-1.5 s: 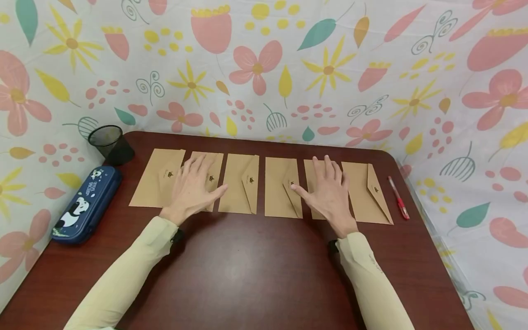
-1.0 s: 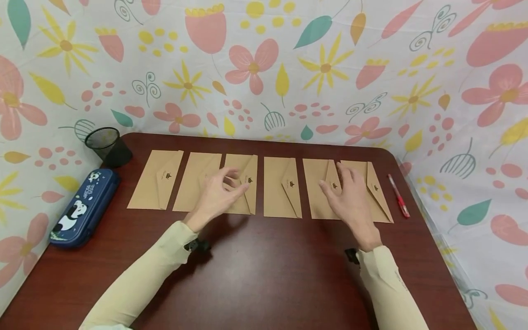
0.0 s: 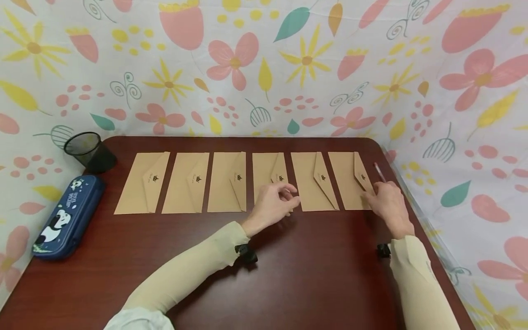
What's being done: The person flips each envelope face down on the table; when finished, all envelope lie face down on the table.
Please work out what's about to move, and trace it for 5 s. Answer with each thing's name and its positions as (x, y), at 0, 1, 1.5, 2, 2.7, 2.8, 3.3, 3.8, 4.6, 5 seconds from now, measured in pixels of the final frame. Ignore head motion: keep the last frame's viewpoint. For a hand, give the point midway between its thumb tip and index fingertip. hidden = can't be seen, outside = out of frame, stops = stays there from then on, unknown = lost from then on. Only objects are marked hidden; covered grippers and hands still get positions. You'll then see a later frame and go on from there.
brown paper envelope: (351, 181) (351, 181) (355, 179) (355, 178) (359, 174) (359, 174) (354, 171) (356, 172) (352, 165) (346, 162)
left hand: (307, 197) (350, 200) (356, 203) (358, 199) (357, 190) (357, 190) (354, 187) (352, 191) (371, 181) (370, 179)
right hand: (377, 196) (383, 198) (395, 197) (397, 194) (396, 192) (393, 189) (386, 185) (382, 184) (380, 181) (367, 187)

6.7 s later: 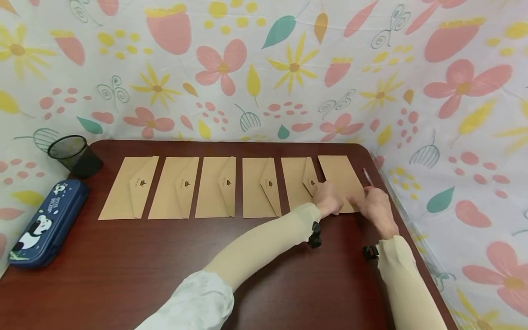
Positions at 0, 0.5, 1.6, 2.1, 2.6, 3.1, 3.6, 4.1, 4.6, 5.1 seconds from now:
brown paper envelope: (301, 185) (301, 185) (301, 185) (300, 186) (301, 187) (304, 186) (307, 181) (306, 178) (306, 178) (311, 179)
left hand: (345, 206) (346, 202) (305, 198) (297, 196) (296, 197) (297, 199) (302, 192) (305, 190) stops
right hand: (365, 194) (364, 203) (325, 205) (323, 206) (327, 202) (336, 204) (336, 199) (333, 196) (330, 192) (327, 191)

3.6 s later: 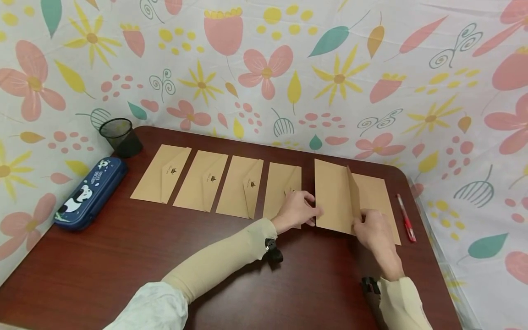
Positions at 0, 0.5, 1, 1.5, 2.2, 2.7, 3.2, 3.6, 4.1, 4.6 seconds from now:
left hand: (327, 206) (331, 206) (330, 205) (331, 209) (352, 204) (348, 203) (336, 202) (329, 204) (323, 218) (324, 219)
right hand: (364, 221) (361, 217) (358, 212) (355, 211) (355, 202) (345, 203) (351, 206) (352, 208) (352, 210) (349, 213)

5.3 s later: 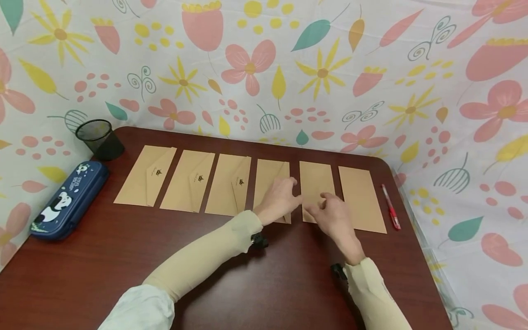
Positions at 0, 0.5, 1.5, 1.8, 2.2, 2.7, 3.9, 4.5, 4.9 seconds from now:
brown paper envelope: (272, 190) (272, 190) (272, 190) (275, 187) (275, 184) (273, 181) (278, 179) (275, 172) (277, 172)
left hand: (307, 190) (284, 190) (266, 189) (265, 189) (270, 188) (269, 185) (292, 187) (288, 184) (281, 184)
right hand: (322, 199) (291, 210) (301, 211) (303, 209) (303, 204) (298, 199) (294, 192) (281, 193) (285, 193)

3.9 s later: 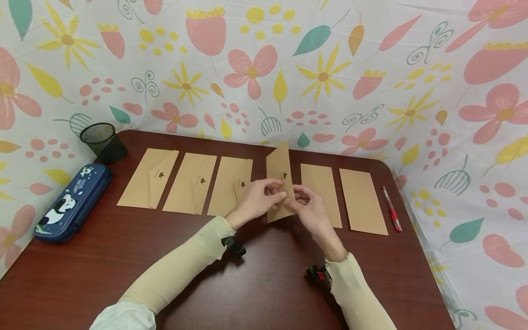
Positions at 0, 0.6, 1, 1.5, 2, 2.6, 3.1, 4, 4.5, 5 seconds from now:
left hand: (293, 189) (290, 185) (283, 186) (274, 186) (270, 194) (269, 201) (269, 201) (246, 192) (234, 193) (229, 190)
right hand: (295, 194) (283, 195) (287, 195) (296, 194) (295, 200) (293, 213) (294, 213) (256, 205) (247, 209) (254, 209)

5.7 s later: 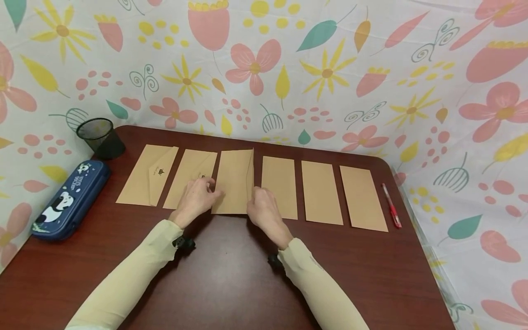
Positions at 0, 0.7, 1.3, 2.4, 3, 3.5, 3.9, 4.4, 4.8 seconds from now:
brown paper envelope: (234, 182) (236, 176) (236, 174) (235, 169) (237, 164) (234, 167) (235, 174) (236, 178) (237, 182)
left hand: (227, 187) (229, 184) (229, 182) (245, 177) (242, 180) (232, 180) (231, 184) (230, 188) (228, 193)
right hand: (262, 202) (265, 191) (256, 189) (246, 183) (241, 185) (253, 186) (255, 189) (252, 199) (253, 201)

